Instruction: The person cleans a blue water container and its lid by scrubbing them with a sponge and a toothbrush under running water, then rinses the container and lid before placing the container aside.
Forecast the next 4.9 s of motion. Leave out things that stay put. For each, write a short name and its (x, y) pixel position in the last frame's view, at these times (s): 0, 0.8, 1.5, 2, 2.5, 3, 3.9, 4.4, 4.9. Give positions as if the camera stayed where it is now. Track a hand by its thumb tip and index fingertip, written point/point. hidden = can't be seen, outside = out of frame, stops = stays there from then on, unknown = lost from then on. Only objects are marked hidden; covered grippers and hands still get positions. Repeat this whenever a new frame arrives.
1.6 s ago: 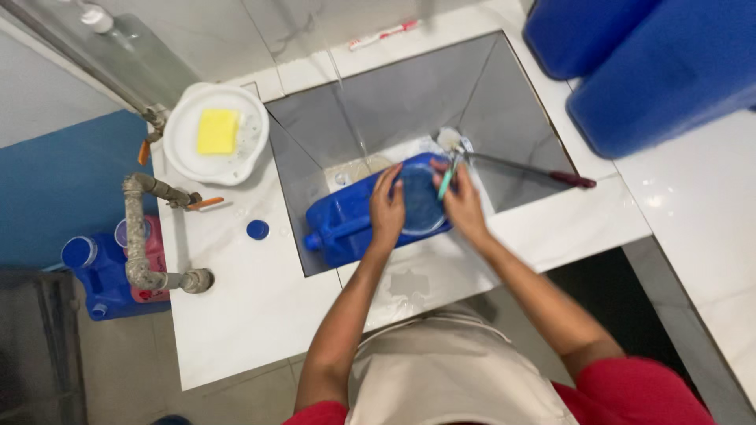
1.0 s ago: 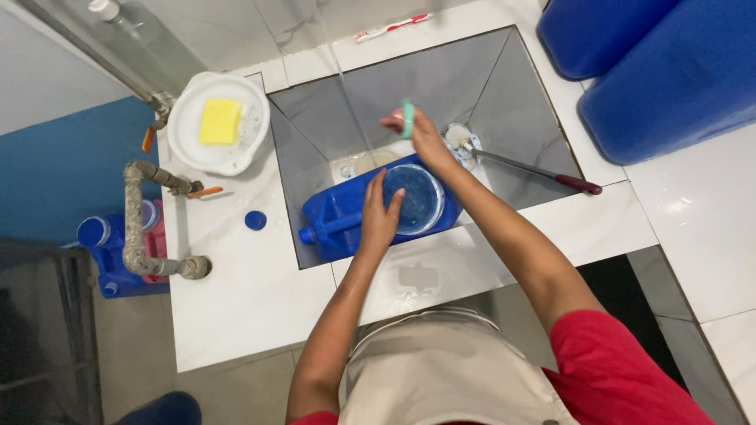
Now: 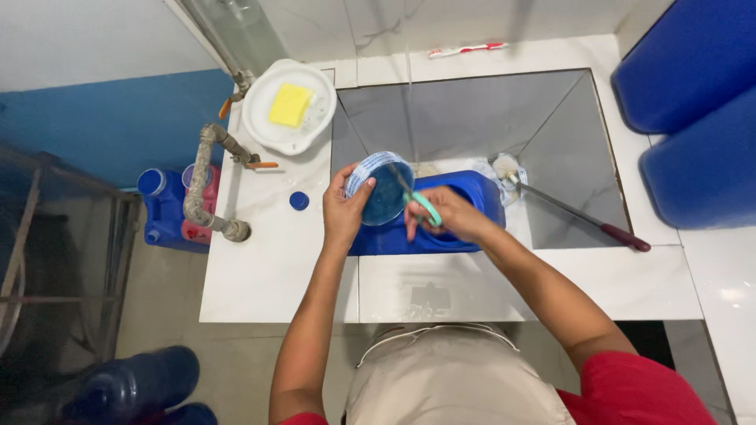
large round blue lid: (380, 189) (396, 188) (389, 159) (352, 98) (385, 149) (407, 130) (370, 139) (378, 147) (355, 148)
green-handled scissors: (416, 197) (419, 176) (409, 105) (478, 123) (409, 71) (400, 67) stops
yellow sponge: (289, 104) (289, 104) (289, 104) (289, 104) (289, 104) (289, 104) (362, 101) (337, 125) (362, 95)
white and blue plastic seal: (367, 166) (390, 176) (375, 161) hidden hidden hidden hidden hidden hidden
left hand: (371, 177)/(363, 164) (396, 187)/(386, 169) (384, 170)/(376, 160) (346, 130)/(337, 113) (374, 143)/(377, 143) (385, 115)/(393, 113) (339, 130)/(367, 125) (325, 126)/(366, 125) (332, 132)/(355, 133)
right hand: (410, 202)/(409, 219) (416, 192)/(421, 183) (415, 108)/(422, 94) (483, 136)/(492, 131) (416, 77)/(415, 75) (318, 95)/(316, 87) (347, 118)/(355, 104) (336, 123)/(342, 109) (351, 104)/(357, 100)

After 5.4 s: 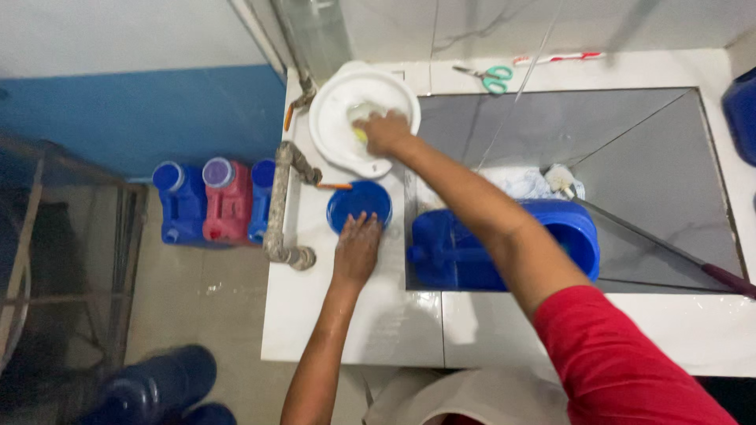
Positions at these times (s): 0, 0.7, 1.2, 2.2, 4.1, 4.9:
blue water container: (502, 248) (516, 234) (514, 194) (522, 198) (474, 223) (474, 231)
yellow sponge: (363, 128) (581, 172) (584, 121) (527, 191) (543, 220) (466, 191)
left hand: (376, 235)/(378, 218) (530, 245)/(511, 229) (518, 175)/(494, 180) (534, 168)/(513, 167) (437, 197)/(436, 207) (436, 207)/(434, 217)
right hand: (370, 145)/(354, 126) (559, 204)/(565, 190) (585, 128)/(602, 116) (540, 204)/(535, 196) (523, 212)/(529, 193) (467, 212)/(465, 184)

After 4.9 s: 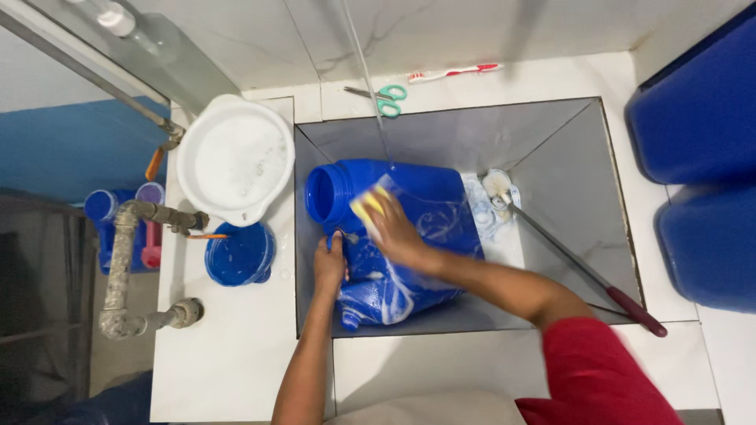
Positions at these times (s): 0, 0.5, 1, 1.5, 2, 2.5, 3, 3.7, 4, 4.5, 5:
blue water container: (399, 240) (401, 230) (426, 226) (477, 225) (448, 218) (429, 225) (398, 233) (383, 230) (386, 233) (388, 229) (393, 223)
yellow sponge: (372, 205) (377, 194) (489, 162) (504, 197) (450, 141) (481, 141) (410, 156) (431, 172) (381, 211) (360, 206) (390, 201)
left hand: (337, 229)/(341, 236) (347, 219)/(346, 221) (414, 226)/(400, 215) (496, 205)/(480, 198) (447, 194)/(437, 171) (415, 205)/(404, 183) (357, 210)/(352, 202) (321, 201)/(322, 208) (323, 201)/(324, 206) (338, 195)/(330, 194) (362, 196)/(348, 179)
right hand: (369, 230)/(360, 203) (382, 210)/(374, 192) (490, 178)/(488, 163) (522, 204)/(508, 197) (486, 147)/(500, 134) (467, 134)/(467, 139) (419, 154)/(420, 147) (421, 188)/(430, 176) (386, 232)/(393, 209) (368, 235)/(360, 217) (379, 231)/(374, 225)

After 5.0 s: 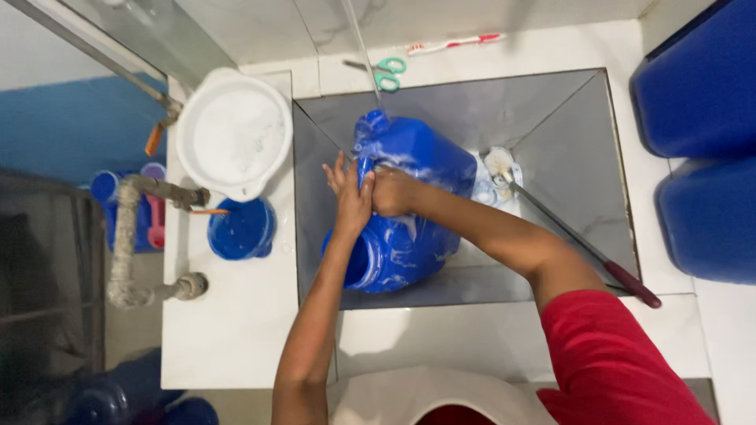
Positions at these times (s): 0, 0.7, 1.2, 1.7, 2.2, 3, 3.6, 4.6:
blue water container: (402, 203) (427, 182) (464, 208) (423, 198) (404, 202) (422, 183) (426, 188) (465, 189)
yellow sponge: (399, 182) (450, 175) (509, 204) (445, 152) (254, 119) stops
red and white toothbrush: (455, 44) (455, 44) (455, 44) (455, 44) (455, 44) (457, 46) (476, 113) (523, 158)
left hand: (371, 174)/(358, 157) (444, 153)/(439, 125) (485, 170)/(479, 146) (392, 178)/(370, 186) (371, 171)/(360, 180) (396, 160)/(379, 152) (398, 168)/(388, 171) (461, 168)/(448, 160)
right hand: (388, 210)/(382, 205) (444, 192)/(439, 167) (508, 233)/(494, 200) (451, 179)/(444, 152) (340, 88)/(332, 94) (433, 57)/(428, 57) (482, 125)/(475, 103) (534, 179)/(539, 142)

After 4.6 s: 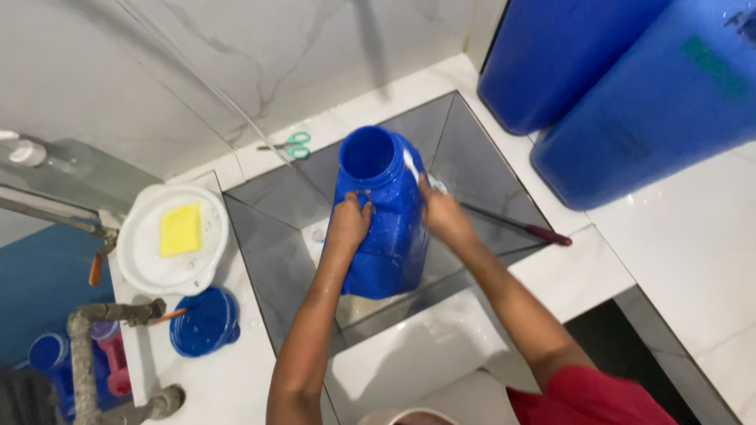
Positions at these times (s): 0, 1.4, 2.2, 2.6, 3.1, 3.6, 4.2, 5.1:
blue water container: (380, 218) (392, 205) (387, 210) (384, 207) (374, 223) (397, 219) (369, 221) (364, 235)
red and white toothbrush: (418, 177) (421, 196) (446, 208) (433, 198) (436, 168) (461, 214) (387, 264) (406, 247)
left hand: (370, 203)/(357, 201) (399, 196)/(391, 190) (390, 190)/(385, 185) (385, 193)/(380, 190) (370, 209)/(361, 203) (398, 207)/(397, 201) (351, 234)/(352, 229) (352, 241)/(349, 236)
right hand: (428, 189)/(418, 159) (441, 231)/(430, 198) (465, 228)/(443, 200) (475, 219)/(441, 198) (451, 198)/(444, 178) (482, 224)/(462, 215) (422, 283)/(394, 261) (436, 254)/(401, 235)

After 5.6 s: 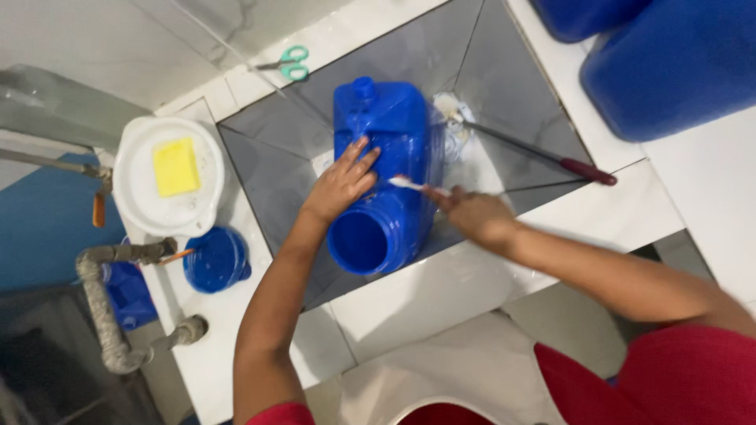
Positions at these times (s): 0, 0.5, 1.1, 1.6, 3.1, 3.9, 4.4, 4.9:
blue water container: (382, 174) (383, 166) (381, 168) (385, 165) (387, 157) (403, 149) (390, 147) (418, 132)
red and white toothbrush: (423, 189) (416, 179) (405, 176) (416, 173) (402, 209) (423, 187) (457, 188) (526, 125)
left hand: (367, 175)/(366, 172) (370, 173)/(370, 170) (367, 172)/(368, 168) (365, 169)/(371, 159) (374, 168)/(376, 161) (395, 153)/(397, 151) (363, 107)/(371, 104) (412, 88)/(403, 77)
right hand: (456, 200)/(419, 172) (458, 201)/(427, 171) (441, 189)/(403, 165) (450, 196)/(415, 171) (439, 240)/(412, 207) (464, 205)/(420, 185) (470, 196)/(446, 170) (533, 151)/(521, 128)

